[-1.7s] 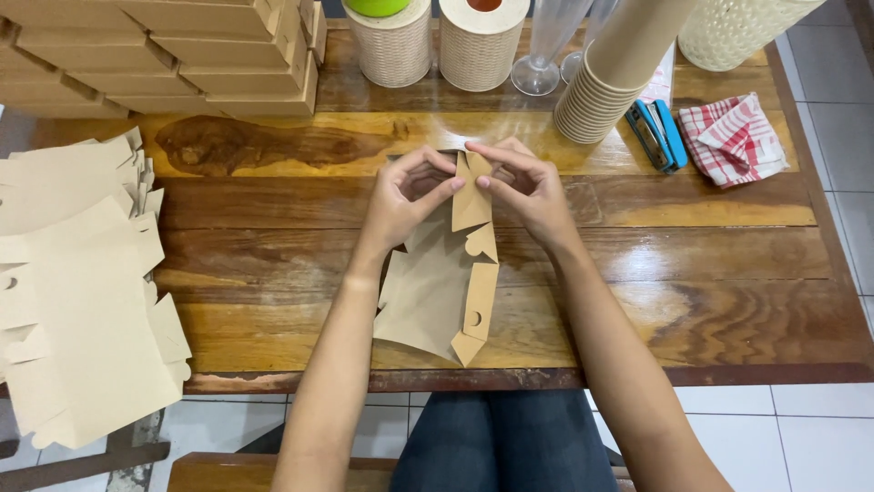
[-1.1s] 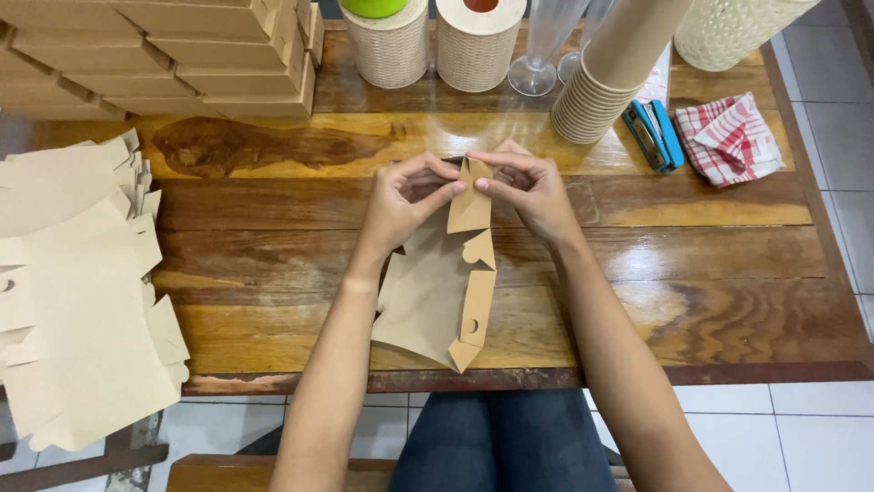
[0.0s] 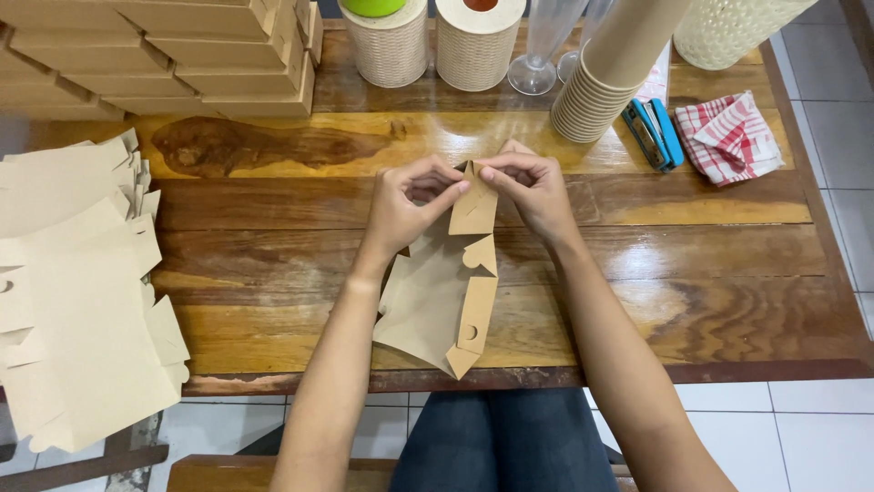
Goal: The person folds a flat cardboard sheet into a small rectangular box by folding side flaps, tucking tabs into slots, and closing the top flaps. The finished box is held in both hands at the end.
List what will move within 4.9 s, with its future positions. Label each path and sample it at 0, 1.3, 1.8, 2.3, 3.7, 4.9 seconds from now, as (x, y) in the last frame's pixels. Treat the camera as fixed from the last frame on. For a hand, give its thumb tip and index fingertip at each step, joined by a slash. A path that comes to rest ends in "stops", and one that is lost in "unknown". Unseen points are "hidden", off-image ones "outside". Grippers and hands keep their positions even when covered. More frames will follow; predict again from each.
brown cardboard box blank: (440, 265) (444, 264) (448, 229) (443, 218) (432, 209) (432, 188)
left hand: (467, 185)/(466, 175) (471, 201)/(471, 186) (460, 181)/(459, 178) (445, 165)/(444, 160) (449, 173)/(441, 164) (460, 179)/(452, 170)
right hand: (481, 171)/(478, 159) (489, 162)/(489, 153) (469, 179)/(475, 139) (465, 209)/(464, 179) (466, 191)/(476, 164) (465, 175)/(485, 165)

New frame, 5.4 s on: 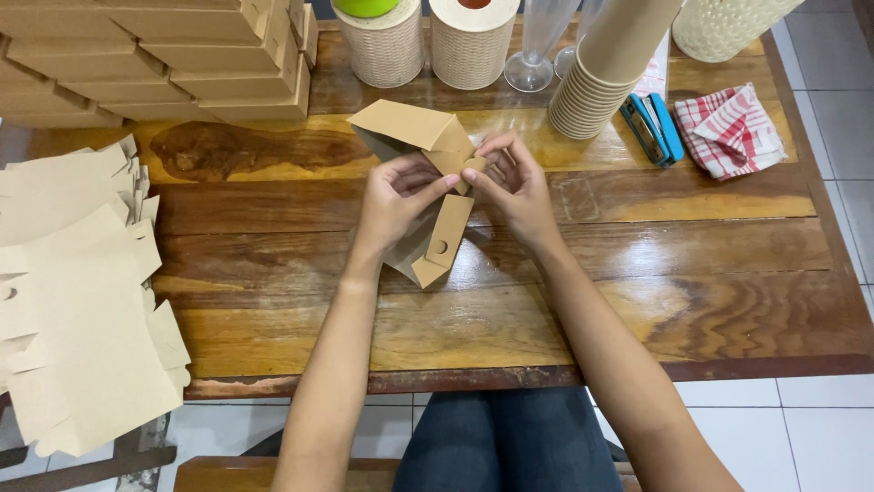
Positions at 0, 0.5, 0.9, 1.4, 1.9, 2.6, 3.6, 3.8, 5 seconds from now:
left hand: (462, 177)/(448, 167) (460, 180)/(451, 166) (450, 172)/(447, 160) (454, 175)/(449, 163) (456, 174)/(448, 159) (452, 172)/(450, 158) (443, 170)/(444, 165) (444, 170)/(445, 167) (448, 175)/(449, 173)

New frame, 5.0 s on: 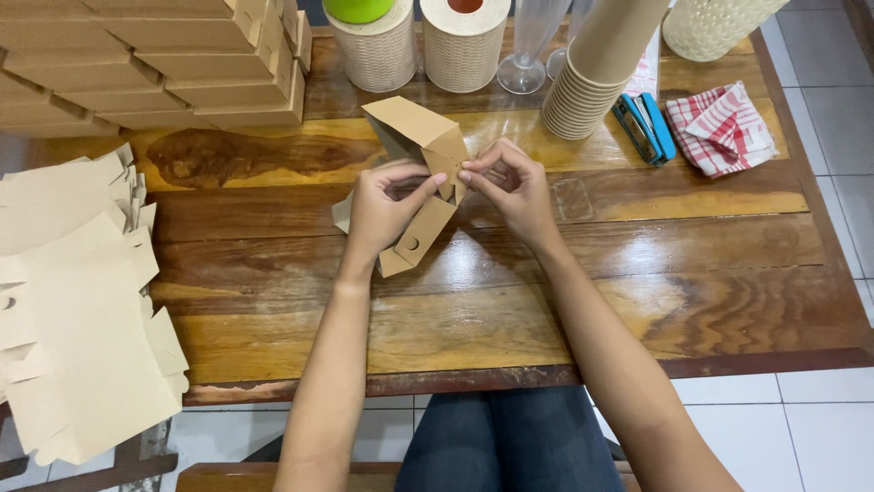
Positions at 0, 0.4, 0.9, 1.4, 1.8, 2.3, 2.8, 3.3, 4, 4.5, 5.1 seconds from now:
brown cardboard box blank: (421, 182) (421, 190) (421, 189) (423, 187) (426, 184) (425, 185) (419, 184) (409, 164) stops
left hand: (441, 178)/(442, 175) (447, 180)/(443, 167) (446, 177)/(449, 165) (446, 175)/(443, 154) (437, 179)/(437, 155) (444, 180)/(447, 169) (457, 179)/(442, 164) (442, 180)/(438, 189) (451, 176)/(438, 199) (458, 172)/(442, 193) (455, 172)/(445, 194)
right hand: (462, 175)/(467, 166) (463, 168)/(471, 149) (460, 168)/(455, 139) (462, 170)/(470, 137) (470, 165)/(454, 116) (467, 171)/(451, 138) (456, 175)/(463, 163) (455, 179)/(461, 171) (459, 181)/(465, 173) (464, 179)/(469, 170) (466, 178)/(474, 158)

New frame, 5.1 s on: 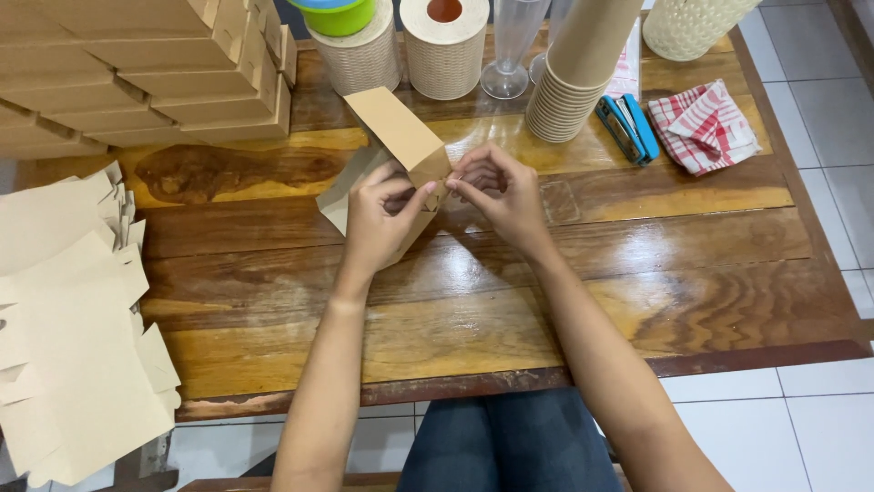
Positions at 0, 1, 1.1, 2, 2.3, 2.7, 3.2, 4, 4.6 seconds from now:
left hand: (436, 180)/(427, 202) (434, 187)/(425, 172) (435, 185)/(427, 171) (437, 178)/(424, 183) (440, 183)/(420, 181) (449, 191)/(408, 160) (443, 194)/(407, 164) (425, 170)/(428, 182) (414, 176)/(421, 175)
right hand: (449, 185)/(456, 165) (441, 178)/(428, 136) (442, 177)/(426, 134) (438, 187)/(435, 140) (434, 190)/(428, 138) (429, 203)/(420, 134) (429, 201)/(422, 134) (440, 187)/(446, 160) (446, 183)/(442, 166)

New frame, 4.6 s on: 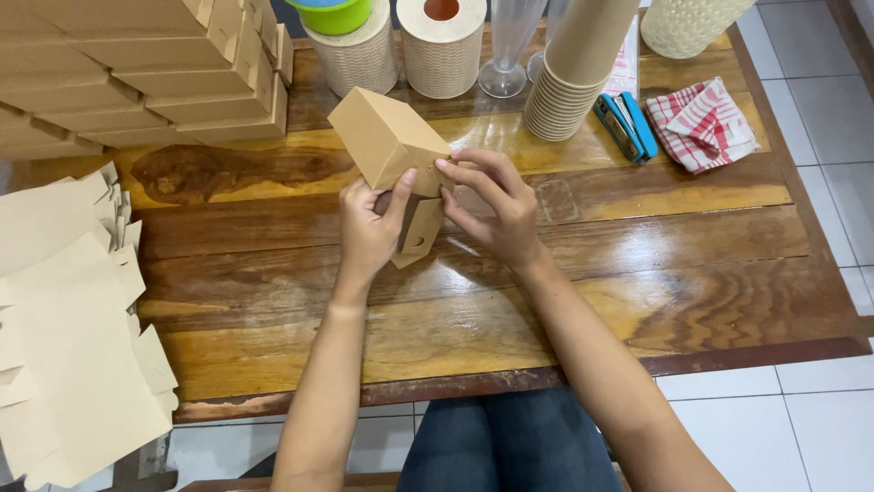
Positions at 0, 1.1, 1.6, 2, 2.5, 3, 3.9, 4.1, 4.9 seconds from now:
left hand: (412, 175)/(419, 174) (422, 182)/(412, 167) (430, 191)/(418, 179) (432, 189)/(418, 173) (435, 184)/(413, 172) (436, 188)/(414, 173) (416, 174)/(421, 171) (417, 180)/(425, 176) (436, 192)/(427, 173)
right hand: (444, 182)/(439, 165) (442, 183)/(430, 167) (442, 180)/(453, 167) (439, 183)/(457, 173) (430, 192)/(445, 170) (430, 197)/(438, 164) (445, 179)/(455, 154) (447, 179)/(453, 161) (452, 169)/(459, 167)

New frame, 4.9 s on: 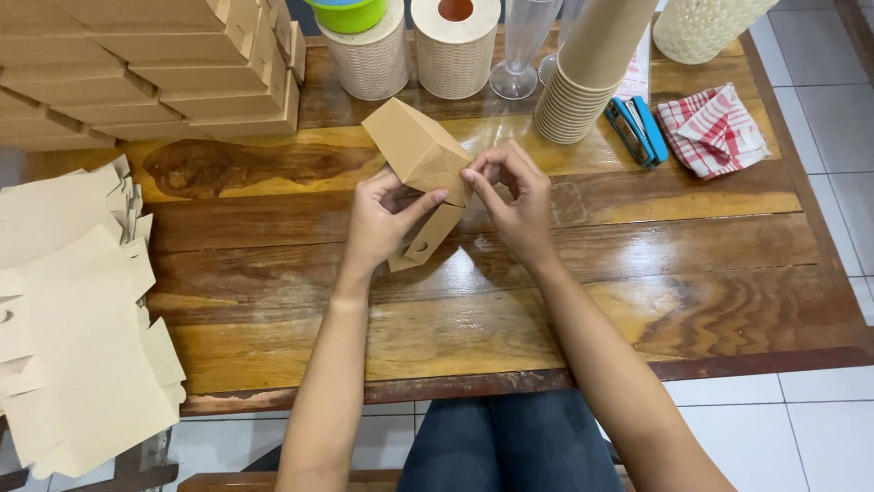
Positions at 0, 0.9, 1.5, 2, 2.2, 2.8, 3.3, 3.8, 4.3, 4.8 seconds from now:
brown cardboard box blank: (418, 175) (413, 192) (417, 181) (438, 178) (455, 183) (436, 195) (436, 159) (426, 162) (409, 186) (414, 190)
left hand: (447, 192)/(439, 173) (439, 201)/(433, 186) (438, 199)/(432, 182) (453, 226)/(448, 201) (462, 250)/(462, 234) (466, 269)/(470, 222) (463, 246)/(465, 174) (414, 182)/(435, 164) (427, 196)/(427, 191) (429, 191)/(440, 198)
right hand: (465, 170)/(471, 168) (452, 188)/(456, 159) (446, 192)/(466, 162) (518, 139)/(488, 141) (521, 134)/(486, 120) (477, 184)/(467, 141) (449, 212)/(490, 144) (430, 225)/(465, 170) (455, 200)/(448, 173) (465, 194)/(448, 177)

